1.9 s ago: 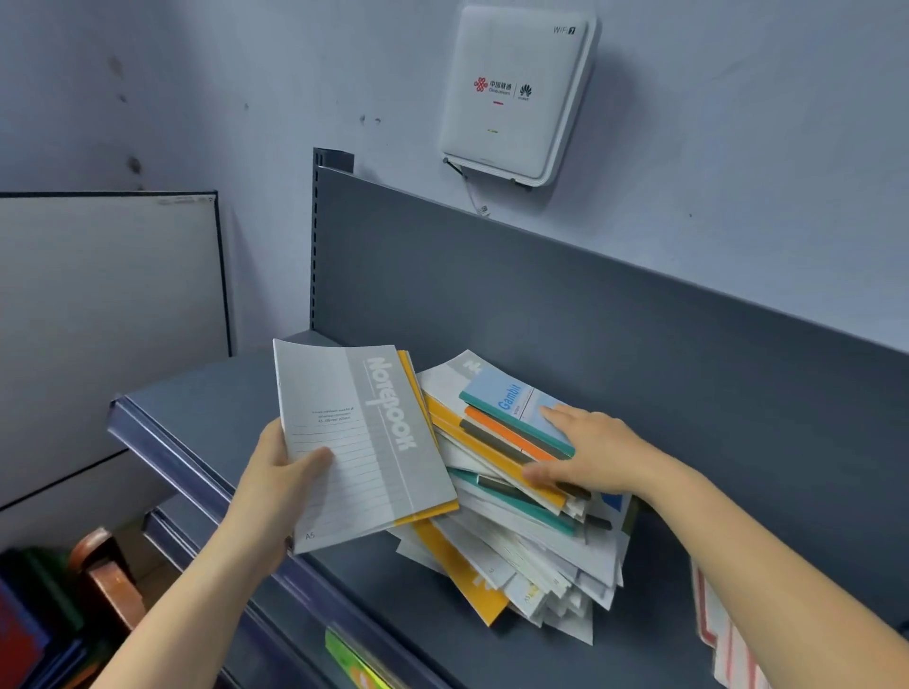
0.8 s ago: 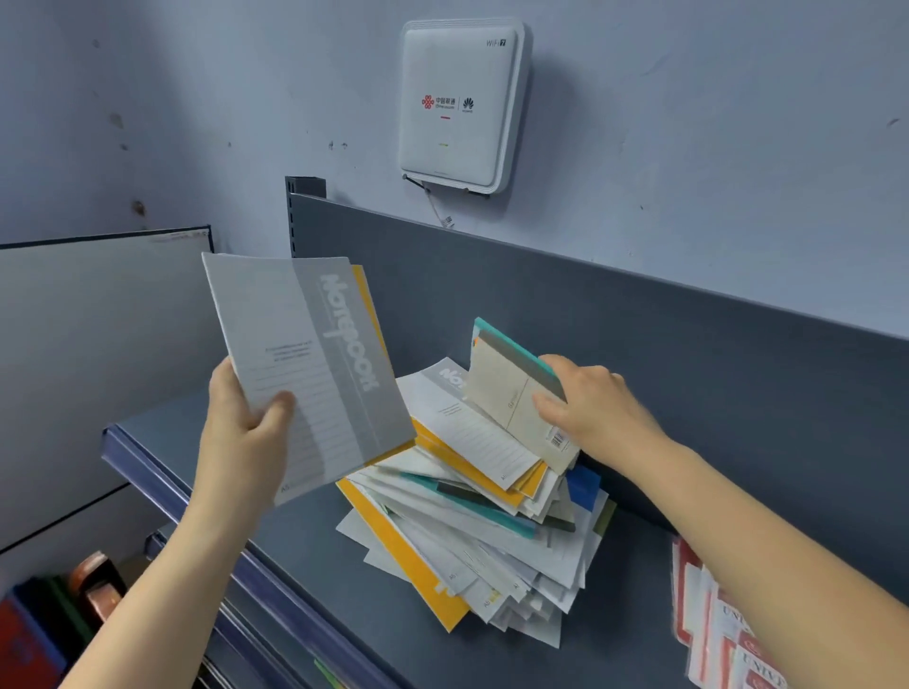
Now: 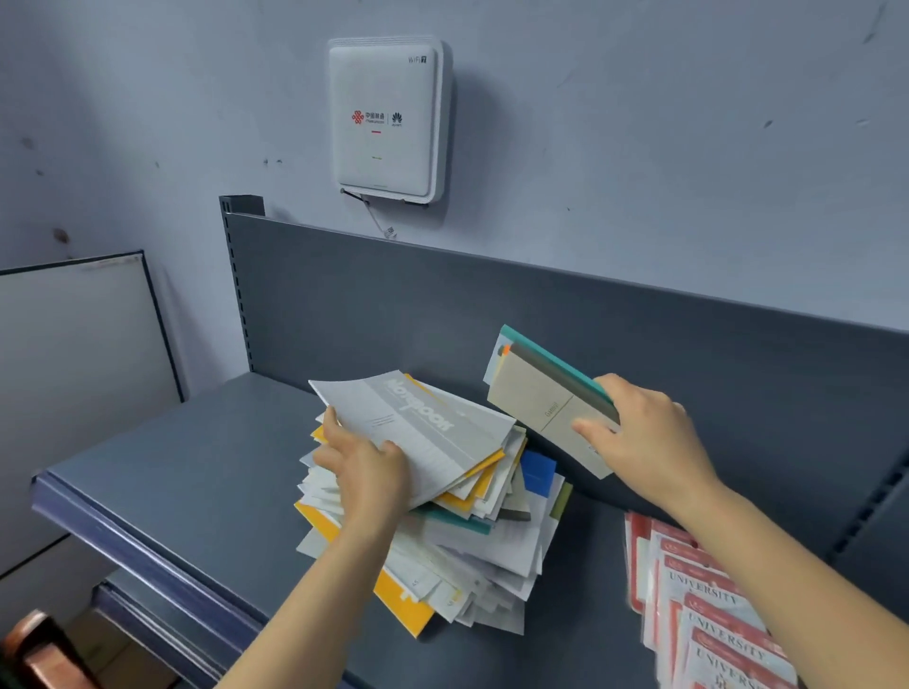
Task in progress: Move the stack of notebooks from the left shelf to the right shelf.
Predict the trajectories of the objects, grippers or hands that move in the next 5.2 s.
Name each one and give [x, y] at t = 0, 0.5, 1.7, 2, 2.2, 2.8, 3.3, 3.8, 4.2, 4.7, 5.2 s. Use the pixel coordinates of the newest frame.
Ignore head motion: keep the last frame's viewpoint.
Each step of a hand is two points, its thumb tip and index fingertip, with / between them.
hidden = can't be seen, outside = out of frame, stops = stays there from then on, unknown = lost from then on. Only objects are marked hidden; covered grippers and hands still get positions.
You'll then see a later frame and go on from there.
stack of grey and white notebooks: [415, 430] [431, 437] [451, 428] [452, 425] [458, 428] [501, 393] outside hidden hidden hidden hidden
stack of small notebooks with blue Gambit cover: [551, 401] [558, 408] [634, 435] [634, 439] [644, 443] [661, 459] outside hidden hidden hidden hidden
left hand: [377, 443]/[332, 403] [382, 473]/[390, 445] [474, 468]/[469, 417] [455, 485]/[462, 424] [425, 454]/[455, 424] [428, 415]/[462, 381] [671, 573]/[663, 532] outside unknown
right hand: [572, 412]/[585, 386] [579, 424]/[593, 396] [654, 462]/[669, 432] [655, 467]/[664, 435] [659, 470]/[668, 440] [673, 481]/[684, 453] outside unknown

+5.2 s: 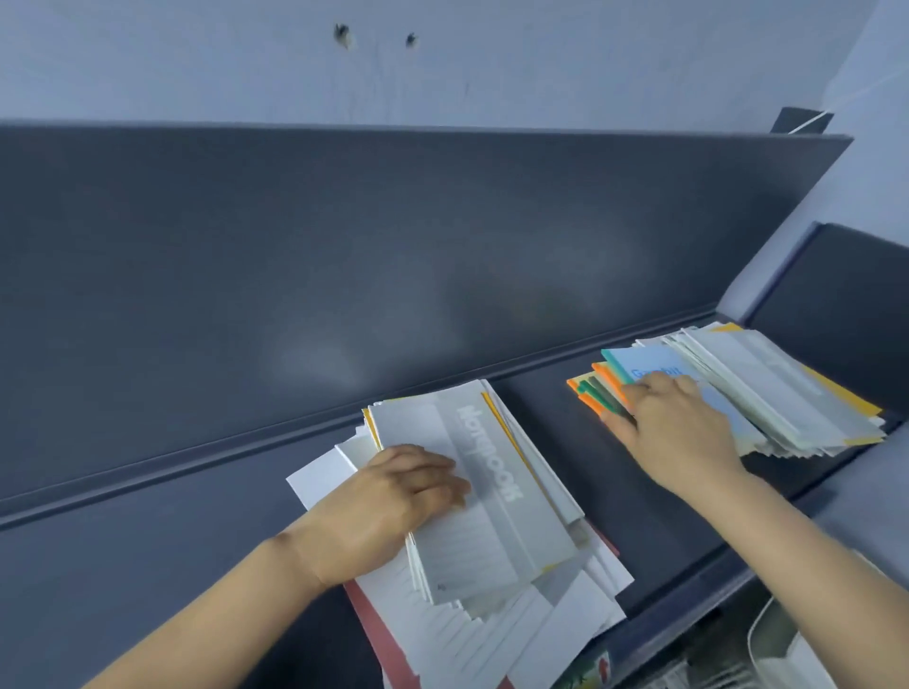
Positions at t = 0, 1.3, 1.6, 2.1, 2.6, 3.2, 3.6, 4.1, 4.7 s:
stack of grey and white notebooks: [476, 490] [581, 410] [629, 354] [611, 368] [847, 315] [808, 376] [816, 373] hidden hidden
left hand: [405, 489]/[457, 499] [531, 415]/[488, 395] [524, 392]/[459, 331] [534, 380]/[485, 354] [709, 388]/[700, 373] [729, 414]/[679, 395] [446, 519]/[425, 464] unknown
right hand: [603, 401]/[625, 386] [553, 409]/[550, 386] [572, 375]/[572, 339] [577, 388]/[571, 362] [869, 321]/[851, 315] [826, 366]/[805, 355] [581, 363]/[558, 330] unknown

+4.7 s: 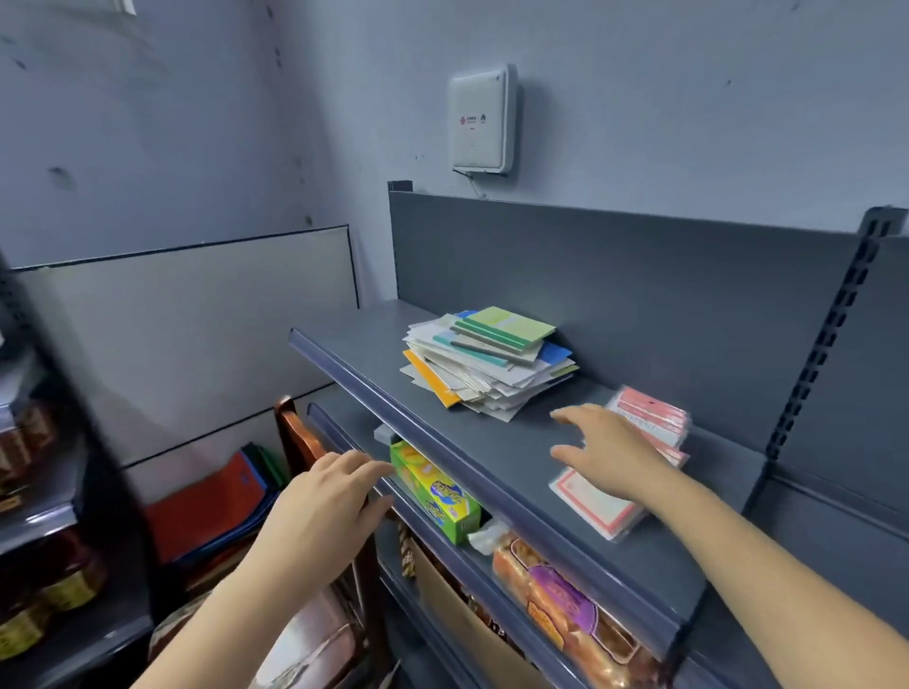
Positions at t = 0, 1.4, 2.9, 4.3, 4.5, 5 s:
stack of small notebooks with green Gambit cover: [500, 331] [487, 330] [373, 333] [375, 355] stops
single grey and white notebook: hidden [447, 319] [447, 319] [454, 316] [457, 328] [462, 330]
left hand: [383, 516]/[385, 484] [442, 345]/[446, 321] [377, 331]/[363, 327] [372, 354]/[359, 350] stops
right hand: [550, 443]/[549, 405] [468, 348]/[496, 317] [440, 348]/[459, 336] [480, 320]/[480, 331] [456, 337]/[470, 338] [446, 357]/[476, 339]

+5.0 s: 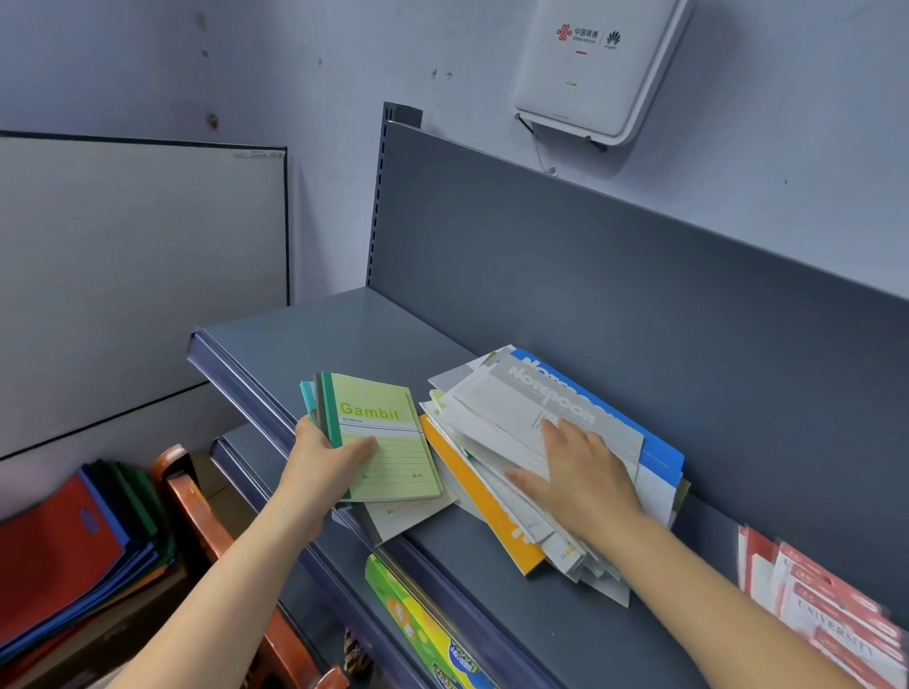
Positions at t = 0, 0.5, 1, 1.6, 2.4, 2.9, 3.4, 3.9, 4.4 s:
stack of small notebooks with green Gambit cover: [376, 440] [376, 440] [376, 441] [374, 440] [413, 434] [486, 530] [659, 630] outside hidden
bunch of large blue and white notebooks: [561, 438] [580, 404] [559, 431] [570, 434] [586, 417] [641, 393] outside hidden hidden
single grey and white notebook: [543, 419] [558, 375] [538, 408] [549, 415] [585, 405] hidden hidden hidden hidden
left hand: [371, 438]/[341, 420] [371, 438]/[342, 421] [372, 439]/[342, 422] [372, 438]/[348, 420] [407, 431]/[396, 406] [479, 528]/[453, 489] [654, 629]/[629, 567] outside unknown
right hand: [509, 463]/[546, 421] [588, 395]/[588, 407] [542, 428]/[542, 399] [559, 509]/[537, 418] [661, 464]/[641, 440] [705, 445]/[701, 439] outside unknown

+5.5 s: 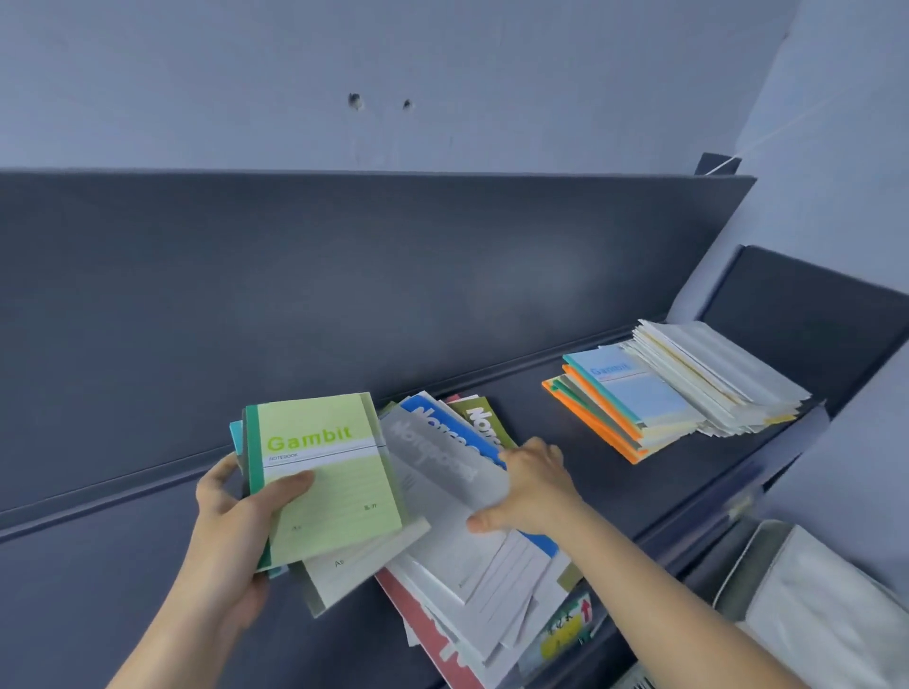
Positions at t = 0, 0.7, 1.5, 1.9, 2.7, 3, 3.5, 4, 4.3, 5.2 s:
stack of small notebooks with green Gambit cover: [321, 479] [478, 387] [639, 352] [624, 373] hidden hidden hidden hidden hidden hidden
bunch of large blue and white notebooks: [469, 519] [457, 469] [457, 469] [457, 469] [457, 469] [457, 469] hidden hidden hidden hidden
single grey and white notebook: [440, 490] [594, 379] [734, 359] [744, 359] hidden hidden hidden hidden hidden hidden
left hand: [310, 471]/[253, 435] [484, 379]/[413, 357] [638, 349]/[595, 330] [608, 363]/[577, 353] outside unknown
right hand: [463, 520]/[500, 461] [640, 348]/[637, 340] [742, 352]/[733, 330] [715, 362]/[696, 349] [286, 507]/[247, 491] outside unknown

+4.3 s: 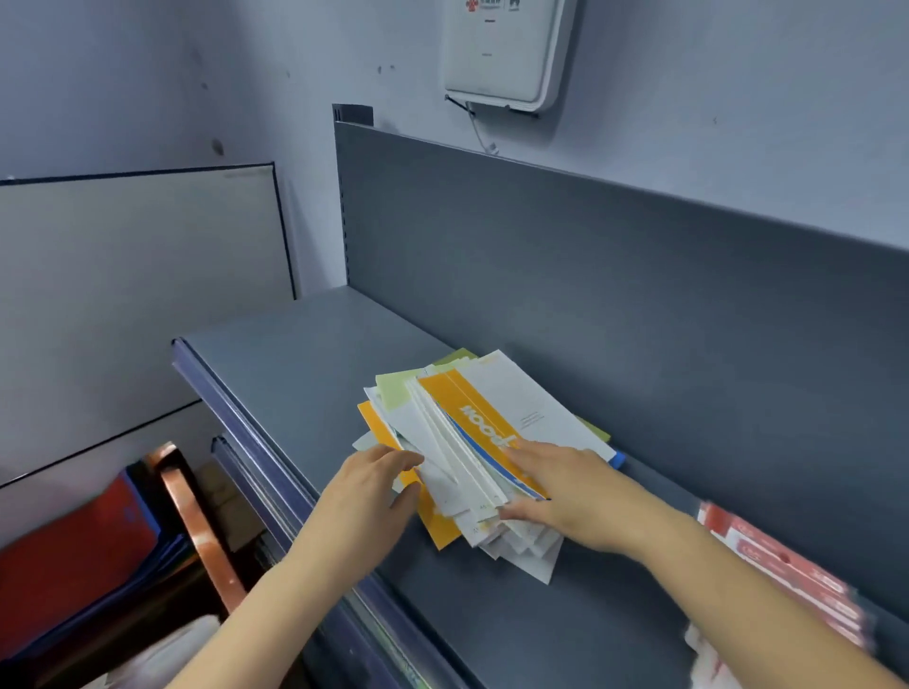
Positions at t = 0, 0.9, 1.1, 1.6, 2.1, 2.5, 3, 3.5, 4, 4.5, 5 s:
stack of yellow and white notebooks: [504, 423] [473, 438] [434, 445] [375, 443] [320, 431] [278, 437] [253, 433] [287, 389] [430, 432] [412, 434] [392, 438]
single small green Gambit notebook: [398, 388] [398, 388] [398, 388] [398, 388] [436, 390] [419, 394] [437, 404] [491, 426] [574, 405] [467, 422] [422, 441]
left hand: [418, 467]/[428, 440] [441, 434]/[432, 440] [415, 445]/[395, 429] [347, 453]/[338, 442] [293, 443]/[280, 420] [245, 447]/[241, 420] [222, 448]/[220, 420] [248, 411]/[248, 380] [404, 446]/[395, 424] [400, 421]/[390, 428] [388, 431]/[371, 422]
right hand: [492, 499]/[492, 443] [504, 456]/[527, 433] [460, 489]/[483, 445] [488, 457]/[516, 414] [448, 424]/[455, 374] [428, 411]/[448, 391] [443, 432]/[472, 415] [467, 458]/[503, 411] [609, 407]/[582, 378] [445, 444]/[451, 432] [443, 464]/[467, 435]

